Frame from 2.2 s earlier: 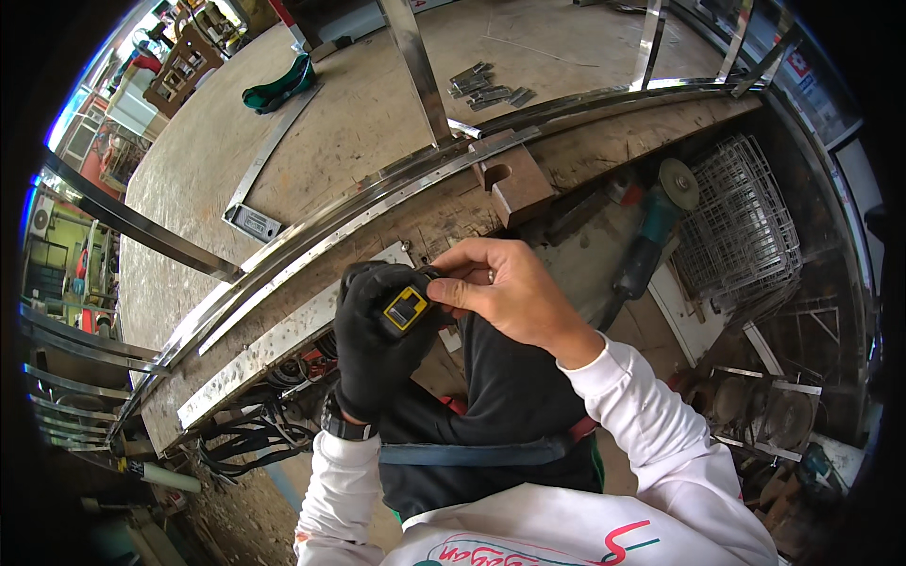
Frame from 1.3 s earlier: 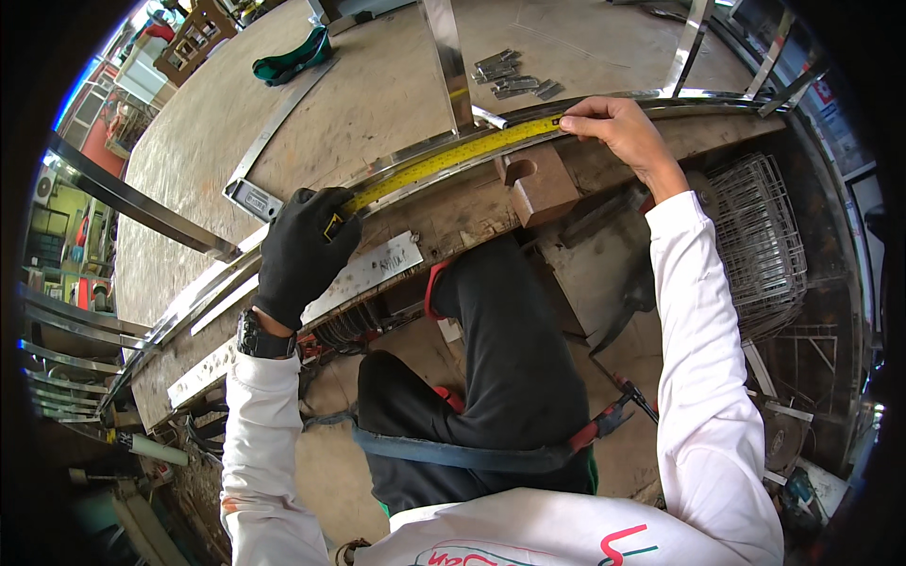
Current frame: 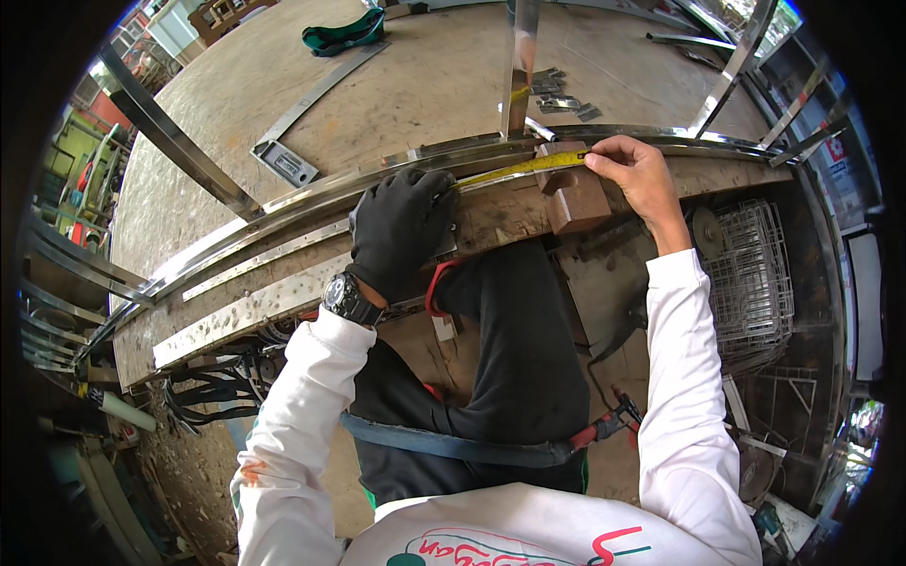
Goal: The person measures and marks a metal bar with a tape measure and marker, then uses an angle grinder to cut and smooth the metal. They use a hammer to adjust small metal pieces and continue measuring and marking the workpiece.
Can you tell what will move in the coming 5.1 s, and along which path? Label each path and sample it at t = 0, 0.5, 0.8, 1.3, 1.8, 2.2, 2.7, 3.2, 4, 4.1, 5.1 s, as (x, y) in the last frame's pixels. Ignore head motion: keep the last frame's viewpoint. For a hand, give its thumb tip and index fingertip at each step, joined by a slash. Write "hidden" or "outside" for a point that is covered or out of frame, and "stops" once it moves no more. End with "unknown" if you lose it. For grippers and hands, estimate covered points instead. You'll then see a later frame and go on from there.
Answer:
yellow and black tape measure: (436, 202) (438, 196) (437, 196) (439, 196) (426, 197) (430, 190) (443, 187) (459, 184) (442, 196) (442, 196) (447, 189)
white marker pen: (539, 129) (539, 129) (539, 129) (539, 129) (539, 129) (539, 129) (575, 80) (635, 96) (656, 138) (647, 145) (599, 193)
right hand: (588, 158)/(590, 154) (583, 160)/(585, 153) (582, 159)/(583, 151) (583, 154)/(582, 146) (598, 122)/(599, 116) (560, 57)/(561, 64) (556, 65)/(554, 72) (618, 89)/(627, 89) (631, 142)/(613, 131) (618, 149)/(600, 139) (567, 182)/(575, 177)

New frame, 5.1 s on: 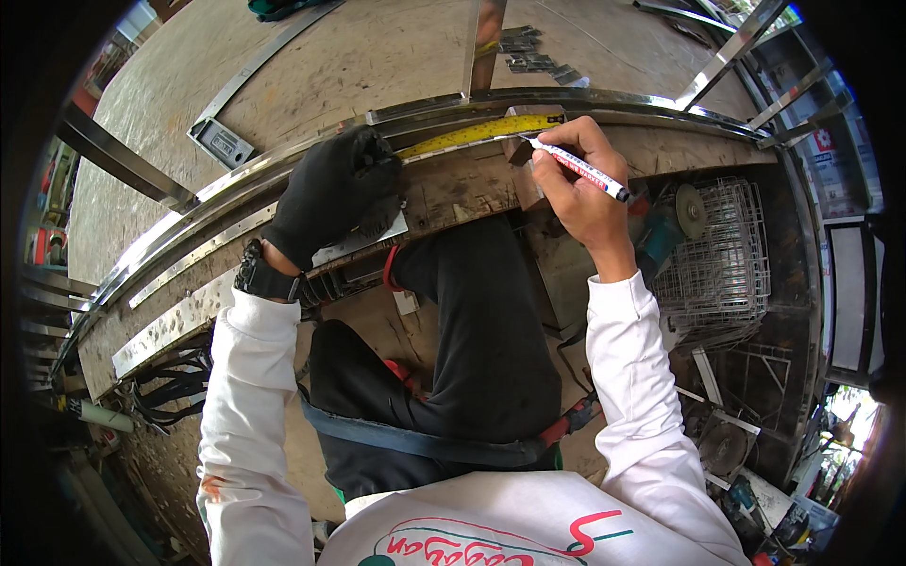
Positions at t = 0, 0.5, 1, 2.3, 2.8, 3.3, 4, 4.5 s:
yellow and black tape measure: (385, 167) (386, 166) (386, 168) (240, 81) (247, 85) stops
white marker pen: (579, 167) (581, 167) (630, 171) (643, 228) (473, 138) (519, 173) (630, 165) (630, 176)
steel try square: (234, 88) (234, 88) (234, 88) (234, 88) (235, 87) (208, 44) (387, 157) (458, 182)
long narrow flat metal bar: (269, 214) (269, 214) (269, 214) (269, 214) (311, 169) (340, 187) (413, 172) (436, 173)
left hand: (394, 169)/(381, 159) (389, 169)/(379, 159) (390, 167)/(380, 157) (224, 55)/(233, 88) (230, 128)/(180, 131) (201, 81)/(198, 83) (379, 276)/(362, 295) (449, 357)/(433, 345)
right hand: (539, 152)/(549, 147) (541, 152)/(550, 147) (593, 145)/(601, 134) (618, 188)/(615, 163) (474, 127)/(451, 113) (514, 161)/(496, 138) (582, 143)/(591, 130) (587, 143)/(595, 140)

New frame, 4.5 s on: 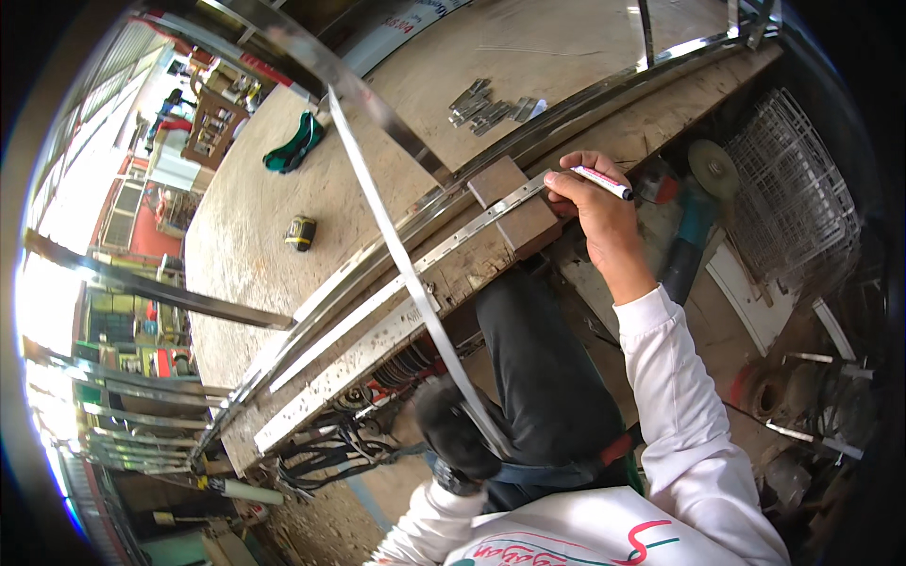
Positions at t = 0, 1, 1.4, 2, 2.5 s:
white marker pen: (600, 181) (631, 202) (629, 250) (606, 254) (613, 274)
steel try square: (412, 280) (510, 184) (499, 209) (496, 220) (496, 240)
long narrow flat metal bar: (418, 269) (383, 310) (390, 330) (388, 339) (390, 344)
left hand: (477, 397)/(459, 390) (521, 281)/(526, 219) (517, 312)/(525, 255) (508, 306)/(510, 257) (528, 324)/(520, 283)
right hand: (551, 171)/(562, 161) (576, 187)/(588, 174) (576, 226)/(590, 214) (562, 231)/(566, 223) (560, 238)/(573, 240)

